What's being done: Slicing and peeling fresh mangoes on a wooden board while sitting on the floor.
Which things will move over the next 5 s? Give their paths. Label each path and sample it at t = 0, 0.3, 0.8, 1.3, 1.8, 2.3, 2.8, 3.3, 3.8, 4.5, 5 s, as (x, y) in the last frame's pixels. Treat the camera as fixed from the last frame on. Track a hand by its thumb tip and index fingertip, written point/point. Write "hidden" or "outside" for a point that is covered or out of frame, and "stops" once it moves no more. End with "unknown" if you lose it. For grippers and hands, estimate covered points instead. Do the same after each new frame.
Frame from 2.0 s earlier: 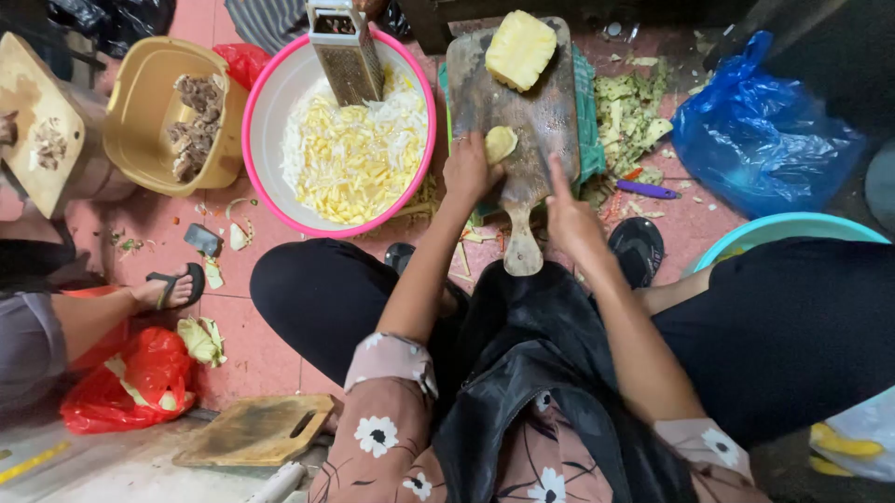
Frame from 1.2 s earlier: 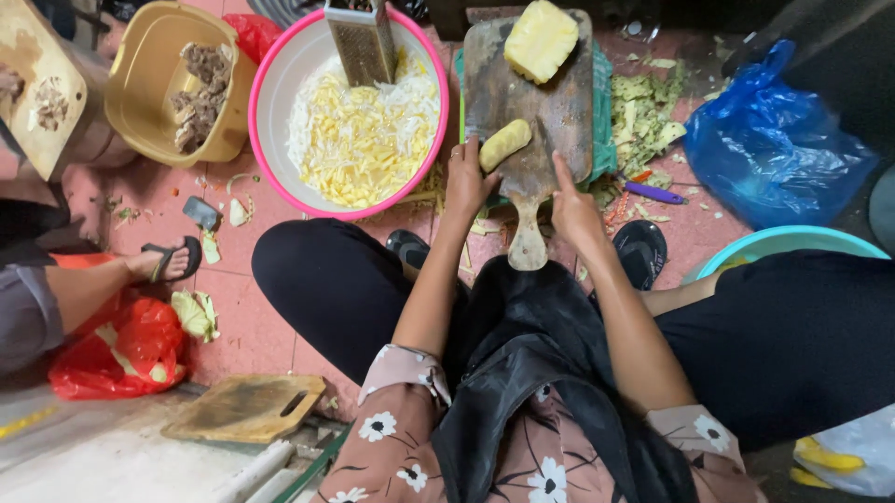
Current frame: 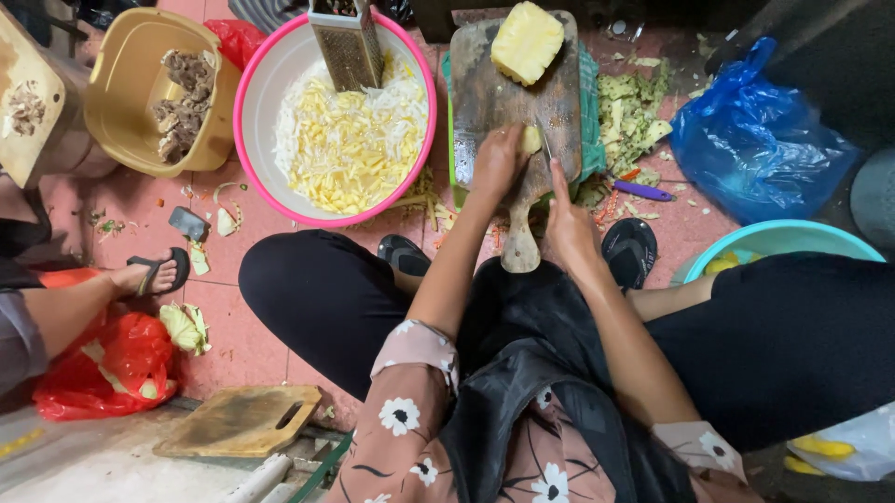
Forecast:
yellow-handled kitchen knife: (545, 145) (543, 149) (544, 154) (540, 157) (532, 144) (536, 155) (522, 144) (532, 176) (526, 165) (517, 153) (523, 162)
left hand: (522, 157)/(521, 124) (523, 153)/(517, 125) (527, 150)/(520, 131) (521, 151)/(528, 134) (520, 151)/(524, 134) (519, 155)/(519, 138) (515, 155)/(518, 136) (514, 158)/(512, 137) (508, 168)/(505, 145) (509, 166)/(504, 150) (508, 169)/(498, 143)
right hand: (555, 205)/(554, 161) (551, 206)/(549, 165) (556, 217)/(551, 170) (554, 216)/(545, 169) (543, 188)/(535, 147) (551, 210)/(545, 170) (541, 192)/(527, 151) (549, 227)/(540, 190) (543, 221)/(534, 180) (530, 194)/(520, 157) (541, 218)/(534, 176)

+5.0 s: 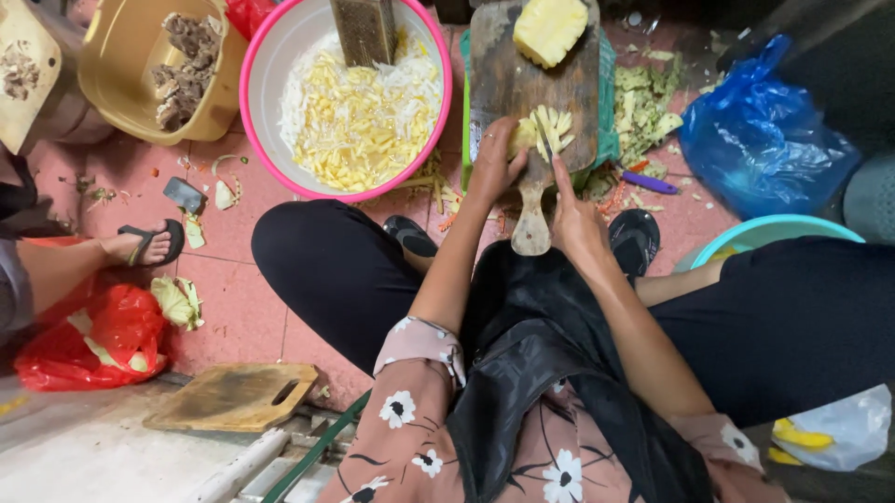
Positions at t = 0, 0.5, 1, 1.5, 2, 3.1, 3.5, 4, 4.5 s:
yellow-handled kitchen knife: (547, 142) (534, 139) (542, 169) (534, 155) (523, 133) (522, 139) (529, 167) (521, 157) (515, 137)
small peeled pineapple wedge: (533, 131) (527, 134) (527, 135) (521, 141) (518, 138) (515, 138) (511, 139) stops
left hand: (525, 151)/(517, 123) (521, 151)/(517, 133) (520, 149)/(516, 130) (516, 155)/(513, 136) stops
right hand: (561, 200)/(556, 157) (546, 184)/(536, 142) (557, 221)/(550, 181) (549, 212)/(541, 172) (533, 175)/(524, 137) (537, 185)/(525, 146) (549, 219)/(539, 177) (541, 211)/(527, 170) (523, 170)/(511, 129)

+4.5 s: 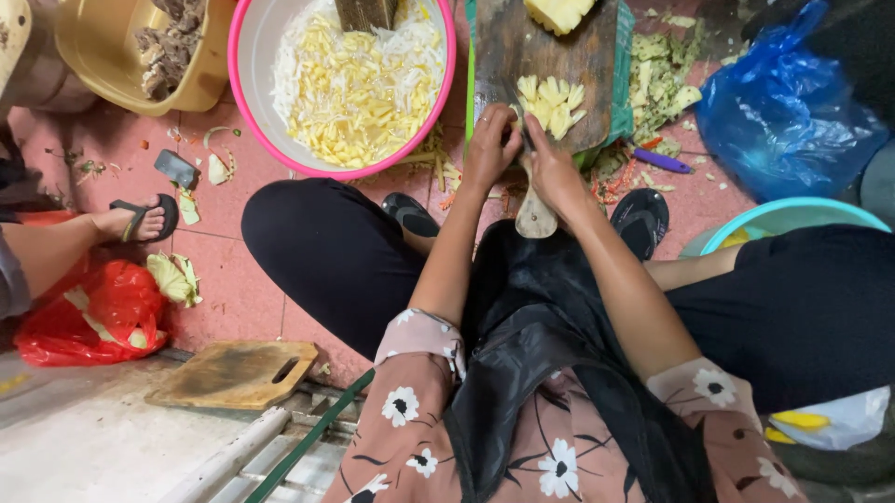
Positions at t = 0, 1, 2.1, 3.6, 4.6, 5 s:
yellow-handled kitchen knife: (524, 120) (644, 109) (641, 99) (631, 52) (708, 63) (686, 47)
large peeled pineapple chunk: (559, 11) (559, 11) (559, 11) (559, 11) outside (588, 8)
white basin with pink rim: (343, 67) (351, 82) (371, 89) (376, 74) stops
wooden paddle cutting board: (545, 66) (545, 66) (545, 66) (539, 51) (570, 46) (570, 46)
left hand: (519, 129)/(515, 120) (451, 154)/(446, 151) (464, 129)/(467, 131) (525, 172)/(498, 171) (584, 26)/outside (562, 52)/outside
right hand: (533, 157)/(521, 112) (621, 140)/(635, 146) (615, 141)/(623, 144) (601, 117)/(626, 79) (683, 118)/(710, 91) (651, 112)/(682, 84)

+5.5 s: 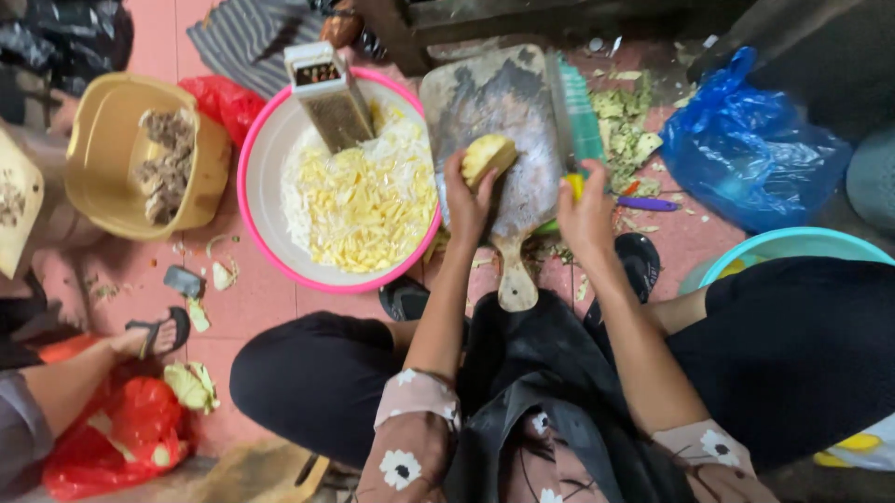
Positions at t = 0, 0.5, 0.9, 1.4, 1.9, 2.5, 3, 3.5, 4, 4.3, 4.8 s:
yellow-handled kitchen knife: (565, 133) (527, 155) (472, 137) (476, 137) (488, 151) (493, 152) (502, 174) (500, 172) (490, 118) (499, 111) (501, 132)
large peeled pineapple chunk: (488, 158) (485, 161) (481, 152) (483, 148) (487, 158) (487, 158) (487, 158) (494, 150) (470, 128) (474, 143) (475, 156)
left hand: (497, 171)/(464, 151) (496, 182)/(462, 154) (481, 165)/(472, 156) (480, 162)/(473, 159) unknown
right hand: (565, 182)/(583, 160) (533, 189)/(538, 168) (492, 175)/(509, 175) (489, 179)/(511, 178) (501, 179)/(523, 180) (509, 189)/(529, 188) (511, 192)/(530, 192) (515, 202)/(532, 198) (507, 159)/(526, 162) (513, 154)/(531, 154) (526, 162)/(542, 158)

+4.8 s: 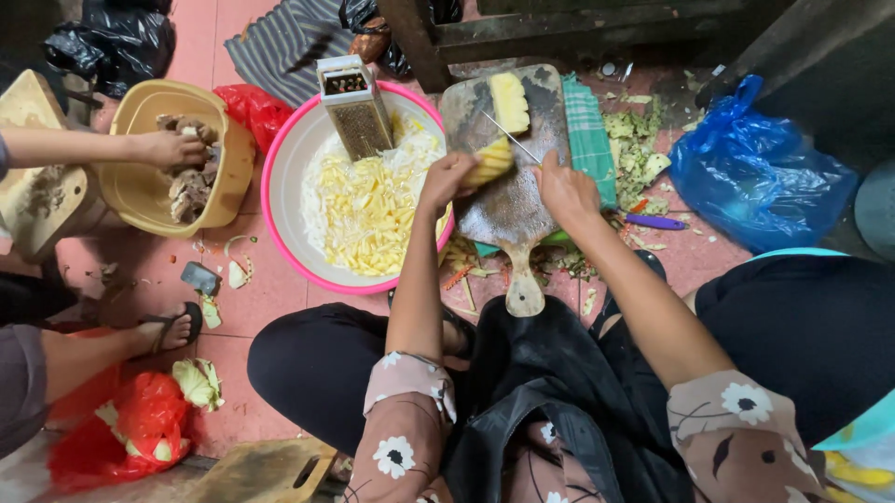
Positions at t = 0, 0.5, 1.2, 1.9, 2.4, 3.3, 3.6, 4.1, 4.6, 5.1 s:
yellow-handled kitchen knife: (513, 140) (519, 138) (520, 146) (512, 155) (516, 154) (516, 156) (514, 166) stops
large peeled pineapple chunk: (488, 163) (490, 178) (504, 169) (503, 171) (507, 174) (508, 169) (500, 168) stops
left hand: (479, 159)/(473, 160) (486, 195)/(476, 167) (520, 185)/(497, 144) (517, 184)/(498, 158) (512, 157)/(491, 119) (512, 165)/(492, 132) (512, 184)/(492, 152) stops
right hand: (536, 169)/(551, 167) (534, 174)/(549, 176) (537, 194)/(548, 194) (527, 188)/(540, 193) (530, 178)/(545, 181) (528, 188)/(542, 190) (523, 183)/(537, 183) (525, 182)/(536, 184) stops

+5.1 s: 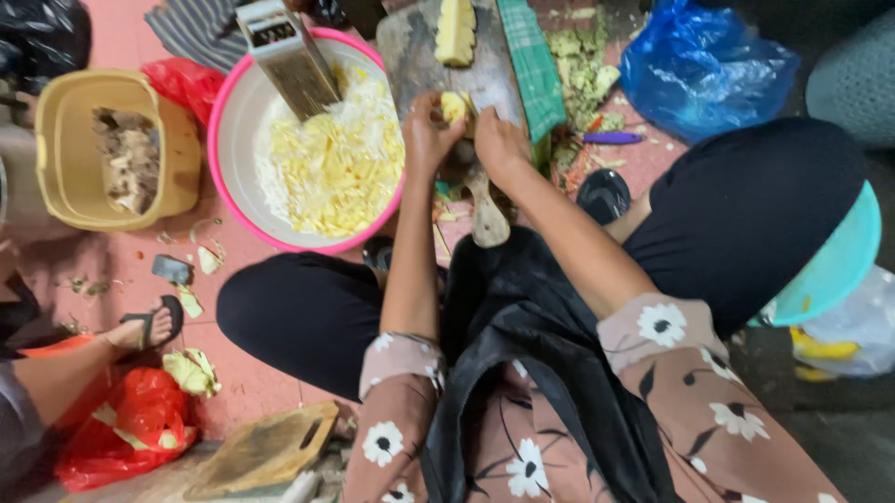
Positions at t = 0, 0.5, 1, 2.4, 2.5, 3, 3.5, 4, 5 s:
yellow-handled kitchen knife: (473, 109) (466, 116) (470, 126) (548, 100) (534, 101) (489, 129) (482, 123) (471, 105) (474, 116)
large peeled pineapple chunk: (453, 108) (452, 115) (454, 115) (445, 107) (458, 117) (464, 130) (463, 116) stops
left hand: (464, 123)/(442, 99) (465, 129)/(442, 100) (462, 116)/(454, 99) (451, 129)/(438, 98) (469, 139)/(463, 110) (471, 158)/(444, 116) (465, 149)/(449, 98) (463, 152)/(451, 104) (465, 144)/(457, 102)
right hand: (484, 124)/(491, 127) (482, 141)/(495, 137) (491, 144)/(492, 145) (552, 141)/(567, 152) (544, 142)/(559, 153) (512, 174)/(508, 138) (503, 169)/(494, 128) (496, 148)/(482, 108) (505, 176)/(494, 137)

